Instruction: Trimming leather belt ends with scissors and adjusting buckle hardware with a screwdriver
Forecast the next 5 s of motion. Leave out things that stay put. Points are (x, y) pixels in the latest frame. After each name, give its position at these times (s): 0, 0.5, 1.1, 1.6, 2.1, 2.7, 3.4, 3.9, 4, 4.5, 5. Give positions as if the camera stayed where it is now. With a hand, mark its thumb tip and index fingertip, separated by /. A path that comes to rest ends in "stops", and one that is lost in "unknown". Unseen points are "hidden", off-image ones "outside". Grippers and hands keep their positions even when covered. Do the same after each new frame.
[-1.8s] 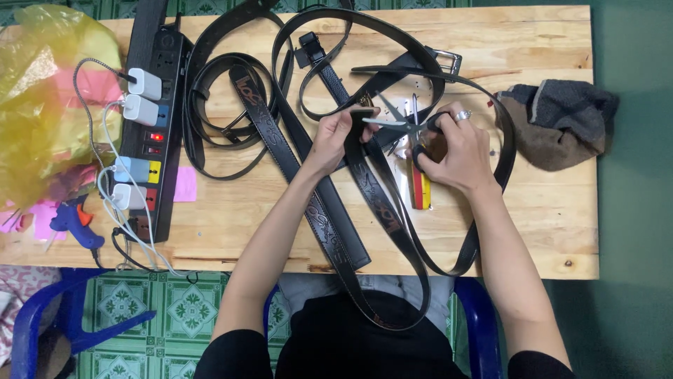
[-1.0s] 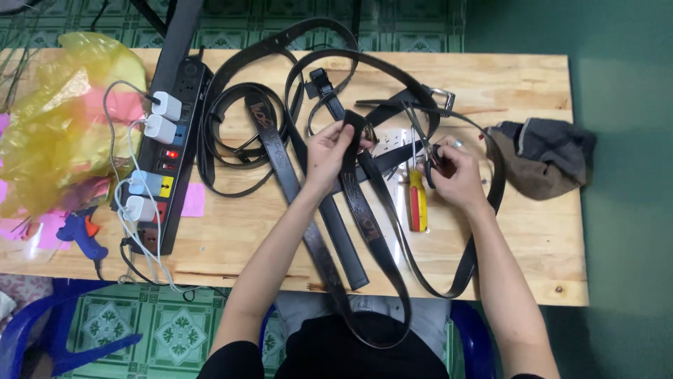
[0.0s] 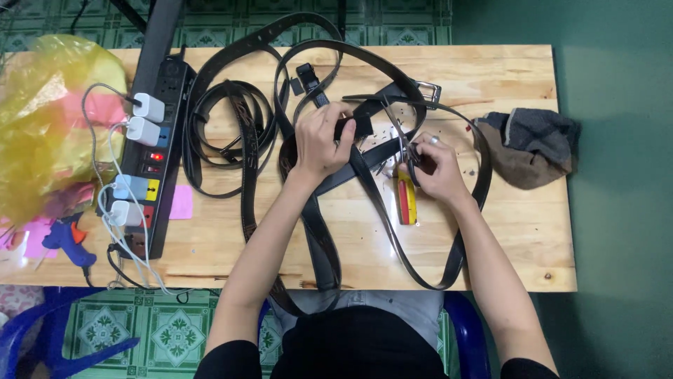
black-handled scissors: (406, 144) (407, 144) (409, 139) (407, 143) (398, 151) (397, 151) (396, 152) (395, 153) (396, 153) (396, 150) (408, 144)
black leather belt with embossed lettering: (284, 301) (298, 296) (304, 291) (308, 291) (308, 292) (308, 293) (307, 291) (307, 294) (307, 294) (307, 294) (313, 283)
left hand: (354, 119)/(351, 115) (371, 127)/(364, 107) (387, 137)/(385, 117) (379, 120)/(369, 98) (374, 128)/(359, 104) (377, 136)/(363, 111) (378, 138)/(366, 111) (378, 139)/(366, 114) (379, 139)/(367, 114) (380, 138)/(370, 114) (396, 115)/(392, 91)
right hand: (403, 165)/(418, 167) (397, 162)/(407, 167) (398, 159)/(407, 164) (401, 167)/(408, 172) (393, 168)/(410, 171) (391, 170)/(409, 171) (387, 173)/(405, 171) (387, 175)/(406, 172) (387, 175)/(406, 172) (387, 173)/(405, 172) (398, 165)/(406, 182)

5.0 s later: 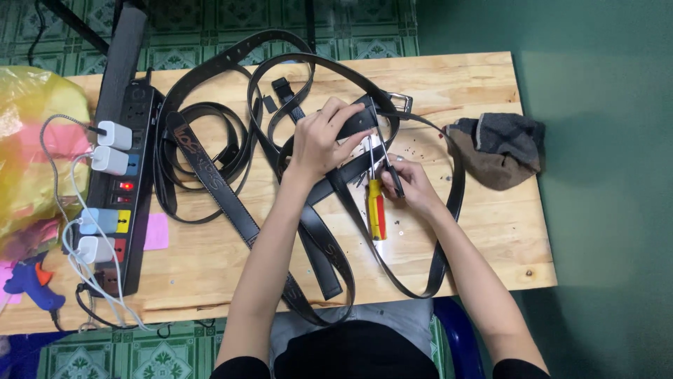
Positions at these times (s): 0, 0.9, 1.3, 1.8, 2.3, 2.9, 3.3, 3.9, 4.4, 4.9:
left hand: (370, 129)/(363, 106) (373, 126)/(369, 105) (372, 126)/(369, 105) (373, 125)/(368, 103) (378, 131)/(374, 109) (376, 129)/(372, 107) (376, 129)/(372, 107) (381, 131)/(377, 110) stops
right hand: (376, 176)/(386, 192) (374, 172)/(381, 192) (374, 172)/(380, 193) (374, 170)/(382, 190) (378, 168)/(385, 186) (378, 166)/(388, 185) (377, 168)/(387, 187) (382, 163)/(386, 182) stops

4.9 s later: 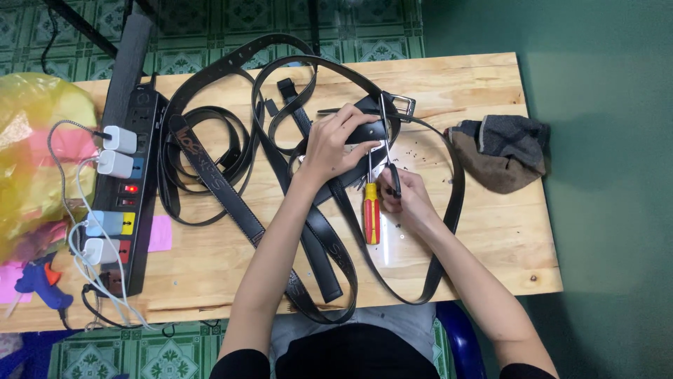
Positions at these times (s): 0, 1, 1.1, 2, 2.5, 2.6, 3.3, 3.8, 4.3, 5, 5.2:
black-handled scissors: (388, 156) (390, 154) (392, 154) (397, 145) (397, 145) (398, 146) (402, 142) (410, 141) (404, 144) (399, 147) (397, 147)
black leather belt with embossed lettering: (304, 305) (299, 308) (298, 307) (299, 312) (299, 314) (299, 315) (302, 309) (303, 310) (303, 306) (291, 307) (288, 309)
left hand: (381, 140)/(377, 118) (381, 146)/(375, 125) (383, 149)/(378, 127) (366, 141)/(366, 114) (361, 142)/(366, 119) (358, 140)/(368, 121) (369, 134)/(355, 113) (372, 134)/(359, 114) (371, 125)/(368, 100) (352, 122)/(352, 100) (350, 123)/(352, 100)
right hand: (381, 167)/(384, 187) (383, 163)/(384, 186) (384, 163)/(386, 185) (389, 163)/(390, 175) (387, 162)/(388, 175) (387, 162)/(387, 175) (393, 159)/(396, 173) (400, 155)/(400, 167) (381, 171)/(392, 171) (382, 176)/(392, 178) (384, 176)/(394, 180)

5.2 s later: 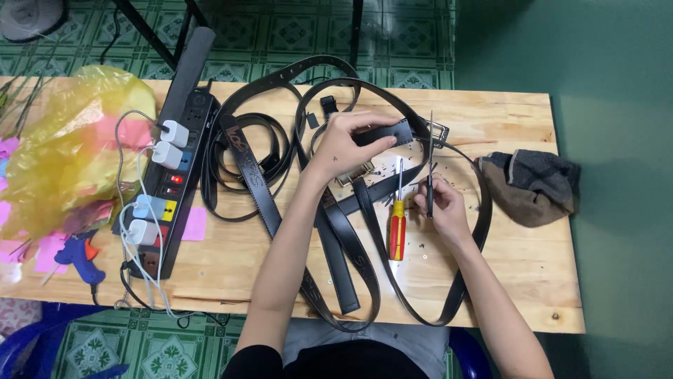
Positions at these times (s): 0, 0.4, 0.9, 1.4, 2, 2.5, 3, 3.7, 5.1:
black-handled scissors: (430, 168) (427, 170) (439, 174) (423, 181) stops
black leather belt with embossed lettering: (319, 305) (319, 307) (320, 308) (326, 298) (330, 298) (329, 299) (330, 300) (328, 301) (325, 301)
left hand: (397, 139)/(401, 119) (392, 140)/(397, 120) (392, 143)/(397, 125) (401, 149)/(404, 125) (413, 154)/(419, 132) (415, 157)/(419, 135) (413, 158)/(415, 133) (410, 162)/(417, 136) (409, 147)/(414, 131)
right hand: (414, 195)/(424, 200) (411, 196)/(422, 202) (409, 197)/(415, 198) (414, 213)/(411, 207) (414, 214)/(410, 208) (419, 214)/(411, 208) (418, 214)/(412, 208) (421, 214)/(411, 208) (415, 202)/(411, 208)

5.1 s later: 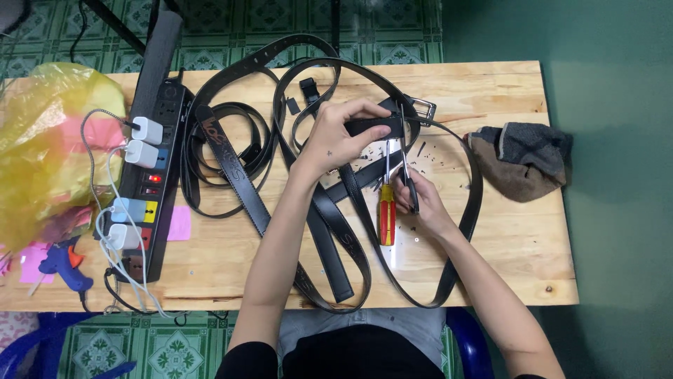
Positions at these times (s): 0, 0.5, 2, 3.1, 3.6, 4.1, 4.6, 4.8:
black-handled scissors: (405, 163) (404, 163) (421, 151) (411, 162) (409, 161) (416, 155) (422, 153) (439, 144)
left hand: (390, 129)/(394, 112) (388, 131)/(390, 114) (395, 133)/(397, 116) (393, 129)/(397, 114) (392, 130)/(394, 114) (390, 123)/(390, 106) (394, 131)/(378, 97) (388, 122)/(368, 97)
right hand: (401, 185)/(398, 192) (399, 186)/(398, 194) (413, 178)/(410, 182) (409, 189)/(403, 190) (405, 185)/(404, 193) (412, 177)/(407, 186) (404, 175)/(400, 188) (416, 162)/(416, 172)

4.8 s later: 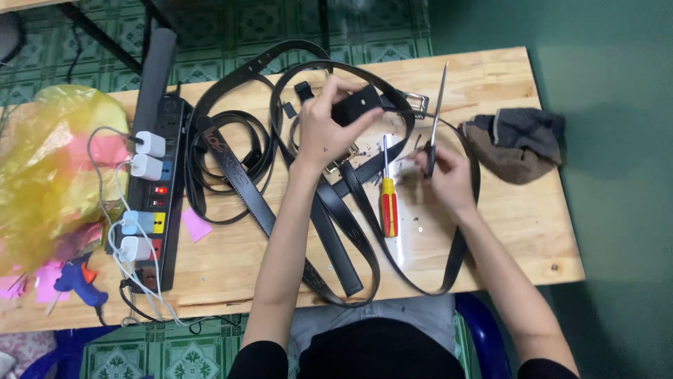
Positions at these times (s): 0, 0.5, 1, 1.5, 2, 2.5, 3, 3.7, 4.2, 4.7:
black-handled scissors: (434, 132) (459, 200) (442, 189) (442, 196) stops
black leather belt with embossed lettering: (321, 290) (301, 296) (289, 302) (297, 301) (312, 303) (326, 305) (318, 309) stops
tiny buckle screw: hidden hidden hidden hidden hidden hidden (394, 155) (379, 161) stops
left hand: (383, 113)/(362, 90) (339, 84)/(341, 56) (336, 91)/(325, 71) (325, 88)/(314, 77) (340, 94)/(338, 78) (338, 105)/(336, 71) (386, 166)/(387, 146) (376, 163)/(377, 160) stops
right hand: (413, 151)/(415, 161) (457, 215)/(473, 232) (442, 206)/(476, 214) (422, 151)/(424, 137) (415, 148)/(417, 142) (417, 146)/(415, 142) (397, 155)/(393, 154) (383, 163)/(382, 160) (383, 163)/(380, 159) (379, 169)/(377, 163)

